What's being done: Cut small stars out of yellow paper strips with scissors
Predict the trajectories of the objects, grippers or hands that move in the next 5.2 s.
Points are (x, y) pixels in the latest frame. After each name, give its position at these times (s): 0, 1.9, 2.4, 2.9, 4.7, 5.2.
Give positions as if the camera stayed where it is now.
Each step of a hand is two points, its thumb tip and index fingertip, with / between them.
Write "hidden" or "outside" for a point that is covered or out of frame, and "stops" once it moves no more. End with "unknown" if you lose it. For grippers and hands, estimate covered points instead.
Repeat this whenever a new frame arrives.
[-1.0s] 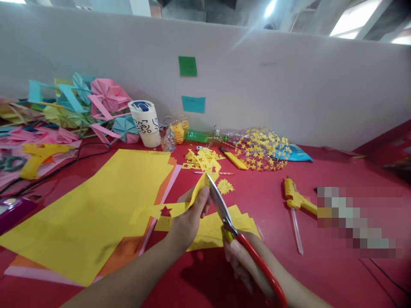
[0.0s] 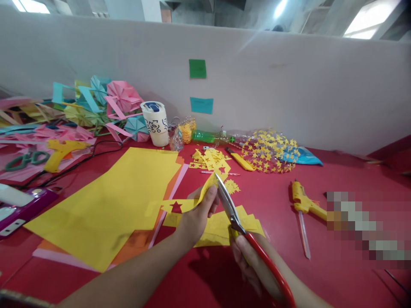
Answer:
scissors with red and yellow handles: (243, 232) (245, 234) (249, 233) (245, 239) (273, 215) (265, 216)
yellow paper strip with star cutouts: (196, 200) (196, 163) (196, 160) (197, 160) (216, 183) (228, 201)
left hand: (214, 187)/(216, 207) (201, 176)/(201, 185) (200, 174)/(200, 182) (199, 172)/(198, 180) (225, 196)/(226, 190) (238, 215)/(236, 210)
right hand: (235, 231)/(239, 261) (242, 239)/(243, 263) (245, 246)/(246, 264) (248, 270)/(242, 268) (246, 221)/(249, 221) (247, 226)/(249, 229)

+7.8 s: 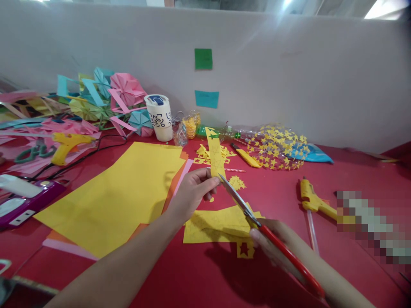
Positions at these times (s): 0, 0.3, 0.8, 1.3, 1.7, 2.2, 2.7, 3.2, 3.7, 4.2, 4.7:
yellow paper strip with star cutouts: (216, 155) (217, 156) (216, 156) (210, 162) (202, 164) (201, 167) (202, 169) (203, 164) (212, 153) (218, 156) (234, 162)
left hand: (219, 179)/(216, 186) (219, 178)/(216, 186) (218, 179)/(215, 187) (217, 178)/(218, 186) (218, 179)/(220, 189) (221, 179)/(225, 191) (220, 180)/(222, 192) (218, 179)/(220, 188) (214, 175)/(216, 182) (219, 180)/(220, 186) (215, 174)/(215, 182)
right hand: (242, 231)/(260, 246) (242, 231)/(261, 246) (242, 231)/(263, 246) (244, 230)/(263, 243) (250, 229)/(259, 249) (249, 229)/(253, 250) (241, 225)/(256, 248) (243, 228)/(261, 248) (244, 230)/(262, 248) (243, 229)/(262, 248) (250, 231)/(258, 252)

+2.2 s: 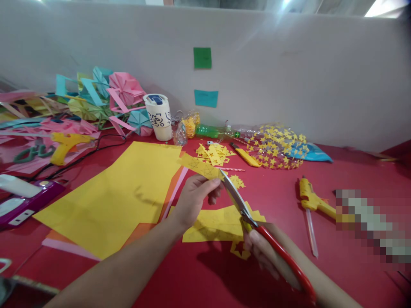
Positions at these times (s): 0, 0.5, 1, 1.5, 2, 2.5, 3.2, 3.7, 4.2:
yellow paper strip with star cutouts: (200, 167) (201, 168) (202, 163) (211, 153) (217, 156) (233, 161) (238, 162) (237, 162) (232, 163)
left hand: (220, 179)/(224, 190) (219, 179)/(222, 191) (217, 179)/(219, 187) (213, 174)/(215, 182) (218, 179)/(219, 185) (214, 174)/(214, 182) (214, 174)/(215, 182) (214, 175)/(213, 183) (211, 175)/(212, 185)
right hand: (248, 228)/(252, 249) (240, 224)/(255, 247) (242, 227)/(260, 247) (242, 229)/(261, 247) (242, 228)/(261, 247) (249, 230)/(256, 251) (245, 228)/(266, 247) (244, 227)/(264, 247) (240, 236)/(263, 247)

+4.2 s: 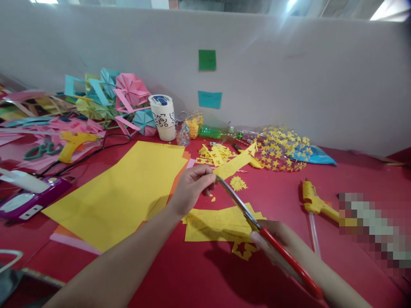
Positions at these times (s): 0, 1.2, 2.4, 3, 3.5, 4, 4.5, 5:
yellow paper strip with star cutouts: (236, 163) (224, 153) (229, 154) (253, 185) (253, 188) (245, 197) (244, 200) (241, 203)
right hand: (243, 236)/(266, 249) (243, 229)/(259, 250) (244, 231)/(259, 251) (245, 230)/(259, 250) (240, 230)/(257, 249) (246, 232)/(257, 253) (243, 232)/(259, 251) (245, 233)/(257, 247)

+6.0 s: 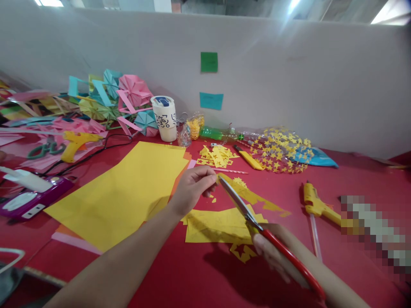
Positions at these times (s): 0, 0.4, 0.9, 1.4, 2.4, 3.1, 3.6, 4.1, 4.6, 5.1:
scissors with red and yellow handles: (261, 230) (261, 230) (260, 230) (258, 232) (281, 221) (271, 206) (263, 199) (246, 186) (256, 200) (272, 203)
yellow paper strip with star cutouts: (251, 197) (250, 195) (251, 182) (248, 178) (223, 202) (252, 229) (252, 228) (246, 226) (245, 229) (251, 220)
left hand: (215, 176)/(215, 186) (216, 176)/(215, 186) (220, 179)/(219, 191) (221, 179)/(223, 189) (215, 181)/(209, 192) (247, 215)/(243, 226) (247, 212)/(239, 224) (239, 204)/(232, 214) (233, 202)/(230, 206) (249, 211)/(239, 211)
right hand: (251, 232)/(263, 252) (257, 234)/(265, 253) (253, 235)/(261, 254) (252, 233)/(255, 256) (264, 217)/(266, 238) (257, 218)/(264, 226) (250, 208)/(255, 216) (243, 183)/(243, 183) (244, 214)/(260, 228) (253, 209)/(262, 222)

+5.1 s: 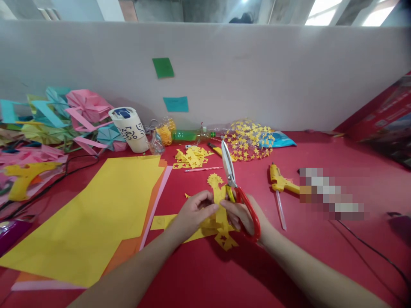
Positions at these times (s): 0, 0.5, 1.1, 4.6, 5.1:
scissors with red and yellow handles: (237, 192) (231, 190) (209, 205) (196, 187) (234, 190)
yellow paper strip with star cutouts: (221, 211) (221, 213) (218, 204) (202, 184) (207, 192)
left hand: (219, 204)/(211, 206) (217, 208)/(214, 212) (214, 194)/(213, 197) (203, 177)/(203, 181) (212, 199)/(213, 204)
right hand: (221, 201)/(231, 211) (222, 203)/(230, 209) (221, 212)/(219, 208) (221, 206)/(214, 193) (223, 198)/(231, 202)

